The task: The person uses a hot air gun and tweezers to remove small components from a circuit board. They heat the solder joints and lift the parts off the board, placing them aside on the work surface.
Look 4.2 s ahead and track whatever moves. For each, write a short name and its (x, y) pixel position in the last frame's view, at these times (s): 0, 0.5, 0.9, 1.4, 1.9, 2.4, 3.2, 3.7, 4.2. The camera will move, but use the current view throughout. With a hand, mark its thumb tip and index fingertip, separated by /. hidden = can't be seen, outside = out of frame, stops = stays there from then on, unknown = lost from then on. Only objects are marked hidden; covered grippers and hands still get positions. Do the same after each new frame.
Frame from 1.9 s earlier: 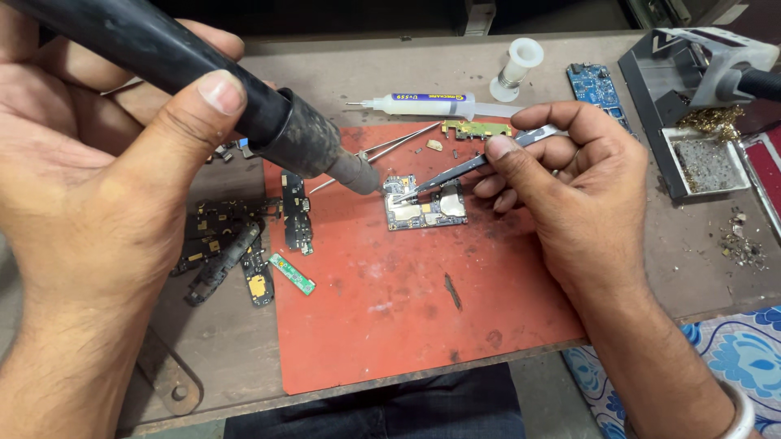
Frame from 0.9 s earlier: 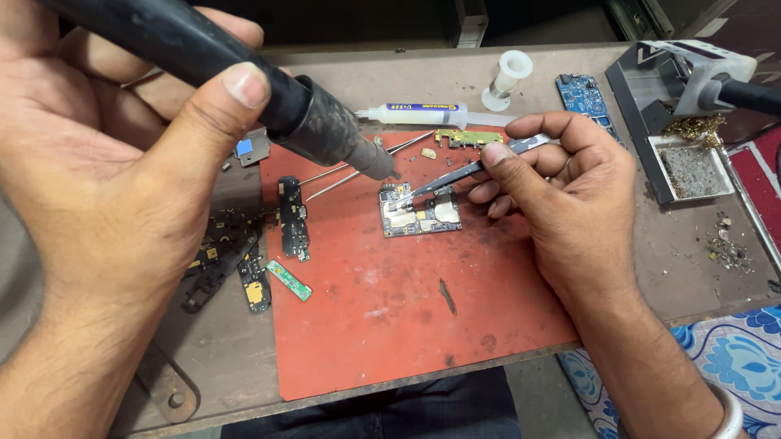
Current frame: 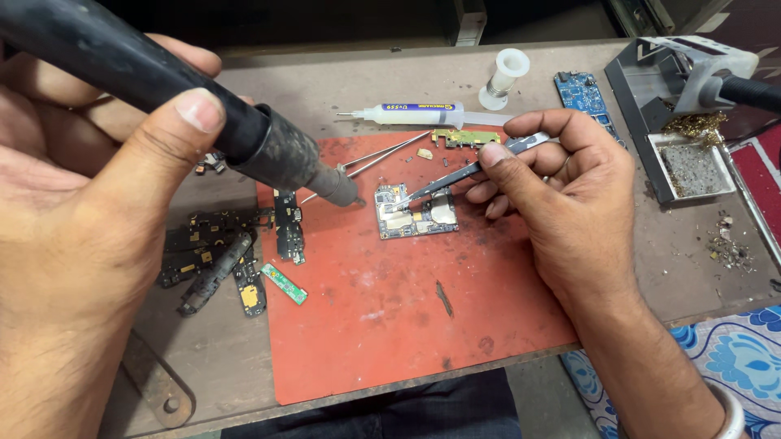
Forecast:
black hot air gun: (232, 124) (230, 79) (241, 73) (240, 73) (289, 100) (286, 106) (281, 108) (271, 107) (269, 109)
flat metal tweezers: (471, 169) (487, 164) (506, 203) (539, 197) (500, 165) (499, 166) stops
U-shaped circuit board with white patches: (416, 218) (431, 217) (437, 219) (437, 200) stops
left hand: (210, 104)/(178, 65) (256, 92)/outside (271, 86)/(163, 6) (261, 96)/(163, 4) (263, 76)/(236, 31) (263, 82)/(244, 56) (254, 89)/(223, 37) (247, 86)/(229, 59) (245, 83)/(230, 62)
right hand: (492, 149)/(506, 129) (507, 146)/(519, 125) (528, 180)/(544, 154) (560, 180)/(587, 160) (529, 145)/(545, 132) (523, 145)/(540, 133) (519, 148)/(532, 137) (518, 149)/(528, 135) (518, 148)/(527, 133)

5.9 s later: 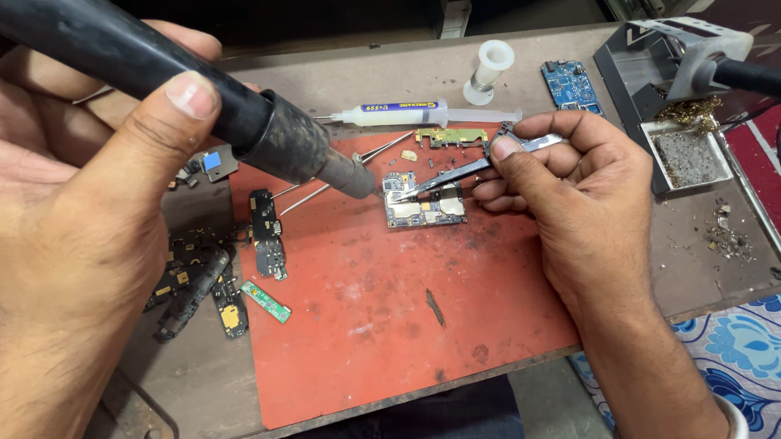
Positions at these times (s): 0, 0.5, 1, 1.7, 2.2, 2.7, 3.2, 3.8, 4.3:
black hot air gun: (234, 112) (228, 109) (240, 120) (237, 116) (242, 120) (241, 116) (240, 114) (250, 120) (249, 120)
left hand: (209, 82)/(189, 55) (200, 87)/(185, 62) (210, 106)/(196, 76) (204, 94)/(190, 68) (214, 97)/(194, 65) (212, 94)/(192, 65) (210, 93)/(189, 64) (221, 100)/(196, 62) (219, 103)/(197, 64)

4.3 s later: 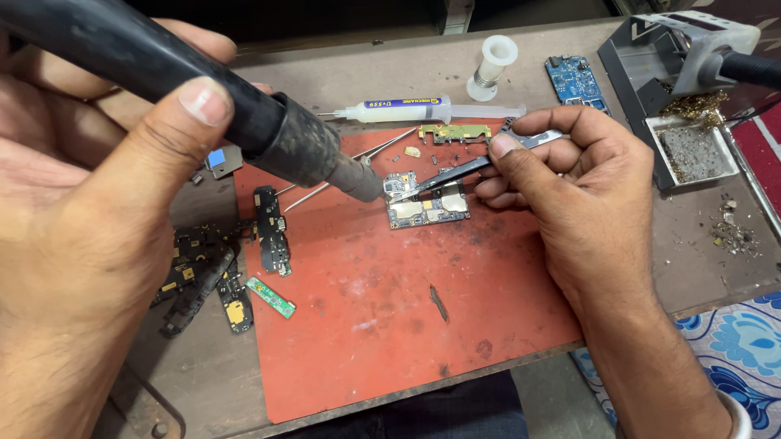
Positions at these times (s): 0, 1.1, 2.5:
flat metal tweezers: (480, 163) (480, 161) (505, 156)
right hand: (503, 141)/(512, 125) (504, 139)/(513, 124) (528, 139)/(550, 126)

